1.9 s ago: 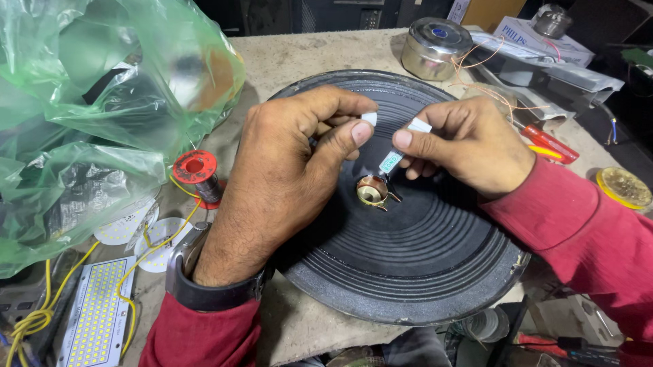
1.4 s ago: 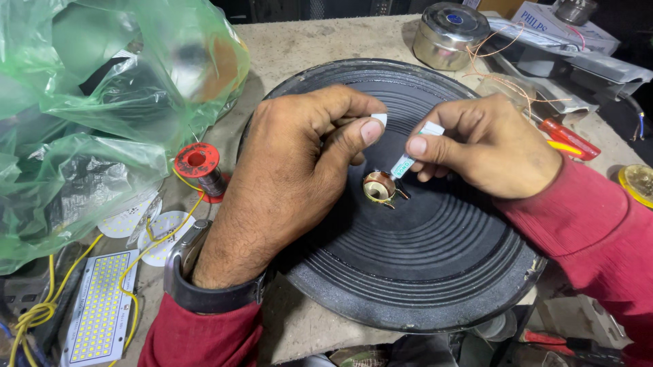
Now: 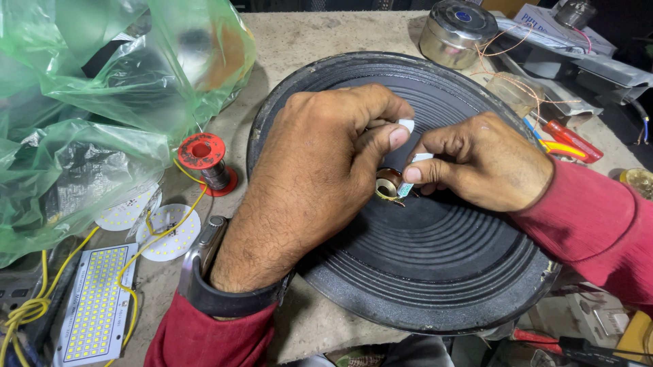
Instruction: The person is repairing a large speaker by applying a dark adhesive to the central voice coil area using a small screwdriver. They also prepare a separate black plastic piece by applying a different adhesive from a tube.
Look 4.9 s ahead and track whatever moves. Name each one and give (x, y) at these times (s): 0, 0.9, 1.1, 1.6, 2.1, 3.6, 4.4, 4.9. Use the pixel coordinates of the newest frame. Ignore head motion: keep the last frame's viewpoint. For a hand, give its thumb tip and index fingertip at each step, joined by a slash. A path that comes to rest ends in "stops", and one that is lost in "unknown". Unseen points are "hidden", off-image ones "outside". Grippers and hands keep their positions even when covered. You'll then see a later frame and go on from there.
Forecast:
large black speaker: (406, 194) (406, 194) (406, 194) (406, 194) (406, 194) (406, 194) (405, 186) (426, 190)
small white and green glue tube: (413, 174) (455, 104) (448, 106) (437, 123) (424, 120) outside (585, 208) (585, 208)
small white tube cap: (406, 125) (391, 114) (392, 121) (384, 127) (397, 119) outside (592, 221) (592, 221)
small green-handled screwdriver: hidden hidden hidden hidden hidden (579, 246) (611, 226) (632, 213)
left hand: (402, 132)/(405, 116) (391, 117)/(394, 110) (387, 119)/(393, 124) (381, 123)/(392, 133) (406, 153)/(413, 97) (295, 97)/(274, 62) (271, 81)/(285, 72) (302, 82)/(315, 61)
right hand: (400, 173)/(405, 174) (469, 99)/(458, 97) (462, 111)/(452, 99) (466, 139)/(460, 115) (440, 127)/(427, 110) outside (548, 237)/(562, 234) outside

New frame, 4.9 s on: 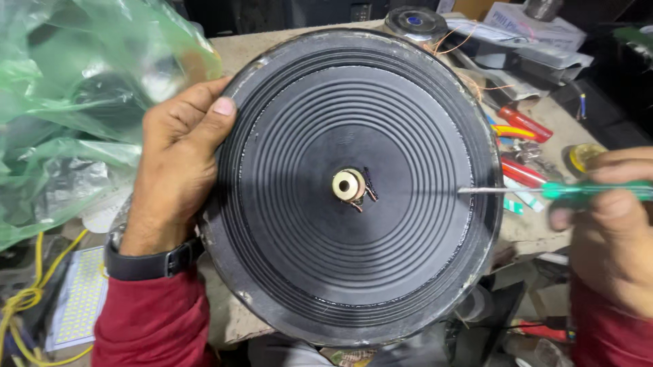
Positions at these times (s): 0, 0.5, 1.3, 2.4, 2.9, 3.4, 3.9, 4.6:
small green-handled screwdriver: (566, 191) (459, 214) (435, 221) (435, 221) (432, 220) (432, 220) (454, 202) (448, 199)
left hand: (233, 97)/(249, 76) (241, 108)/(263, 79) (247, 112)/(265, 83) (243, 112)/(262, 81) (245, 111)/(263, 83) (243, 115)/(260, 87) (252, 117)/(269, 89) (234, 120)/(253, 92)
right hand: (599, 199)/(588, 185) (440, 209)/(449, 193) (419, 226)/(423, 209) (418, 225)/(424, 210) (416, 225)/(422, 211) (417, 225)/(424, 212) (427, 202)/(429, 187) (436, 213)/(438, 198)

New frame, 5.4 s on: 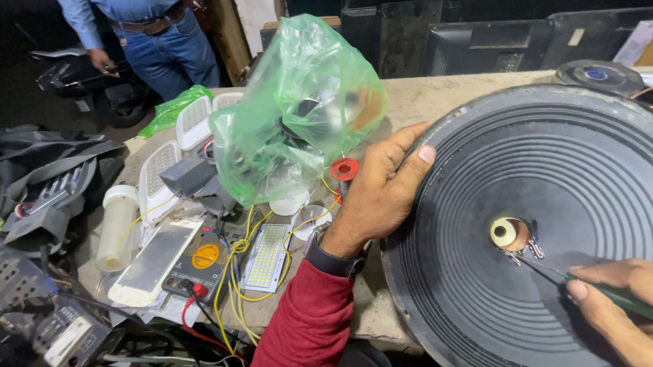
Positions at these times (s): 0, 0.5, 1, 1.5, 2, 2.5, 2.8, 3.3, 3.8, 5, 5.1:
large black speaker: (520, 232) (528, 224) (531, 221) (527, 226) (531, 221) stops
small green-handled screwdriver: (587, 284) (572, 281) (581, 280) (573, 287) (575, 284) (576, 283) (577, 281) (572, 286) (574, 291) (569, 297) (574, 293)
left hand: (431, 148)/(447, 126) (436, 146)/(447, 123) (442, 144)/(452, 122) (441, 149)/(451, 126) (445, 144)/(453, 120) (443, 145)/(450, 122) stops
right hand: (567, 290)/(573, 274) (558, 283)/(572, 272) (564, 282)/(583, 277) (561, 287)/(577, 280) (565, 284)/(580, 275) (563, 285)/(578, 276) (561, 284)/(574, 272) (562, 287)/(578, 280) (563, 289)/(575, 281) (575, 309)/(568, 303) (577, 306)/(570, 298)

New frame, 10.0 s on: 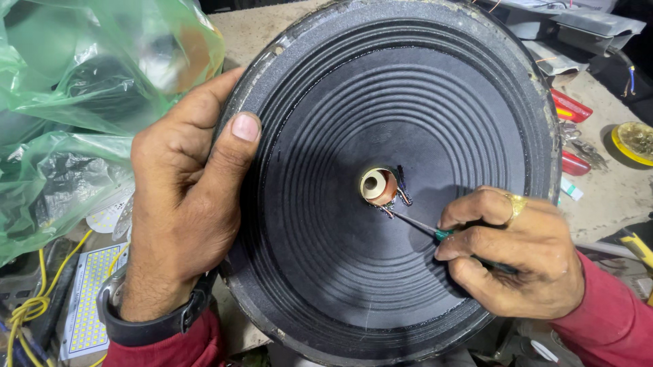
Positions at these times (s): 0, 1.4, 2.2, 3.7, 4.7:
large black speaker: (388, 183) (383, 184) (377, 185) (384, 174) (355, 183)
small green-handled screwdriver: (452, 241) (458, 243) (456, 243) (459, 234) (459, 215)
left hand: (250, 116)/(260, 72) (250, 115)/(259, 67) (248, 111)/(268, 65) (239, 107)/(254, 60) (241, 132)/(259, 53)
right hand: (458, 253)/(448, 248) (462, 258)/(454, 252) (464, 259)/(454, 253) (469, 246)/(456, 240) (451, 219)/(457, 198)

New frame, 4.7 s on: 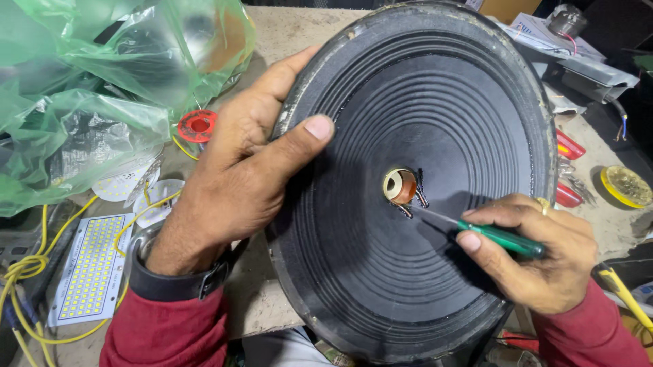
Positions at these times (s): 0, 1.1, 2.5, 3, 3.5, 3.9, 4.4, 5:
large black speaker: (410, 181) (411, 187) (415, 186) (424, 180) (413, 176) (419, 178) (426, 178) (435, 180)
small green-handled screwdriver: (477, 230) (487, 222) (409, 171) (522, 210) (495, 199) (500, 183) (486, 170) (453, 149)
left hand: (323, 122)/(341, 57) (335, 136)/(345, 51) (331, 140)/(346, 47) (324, 133)/(344, 45) (308, 134)/(322, 56) (307, 137)/(319, 59) (315, 137)/(322, 55) (327, 149)/(337, 59)
right hand: (469, 233)/(477, 215) (476, 225)/(479, 209) (400, 199)/(409, 176) (505, 213)/(525, 191) (486, 204)/(493, 187) (485, 191)/(496, 178) (468, 183)/(478, 161) (447, 173)/(449, 138)

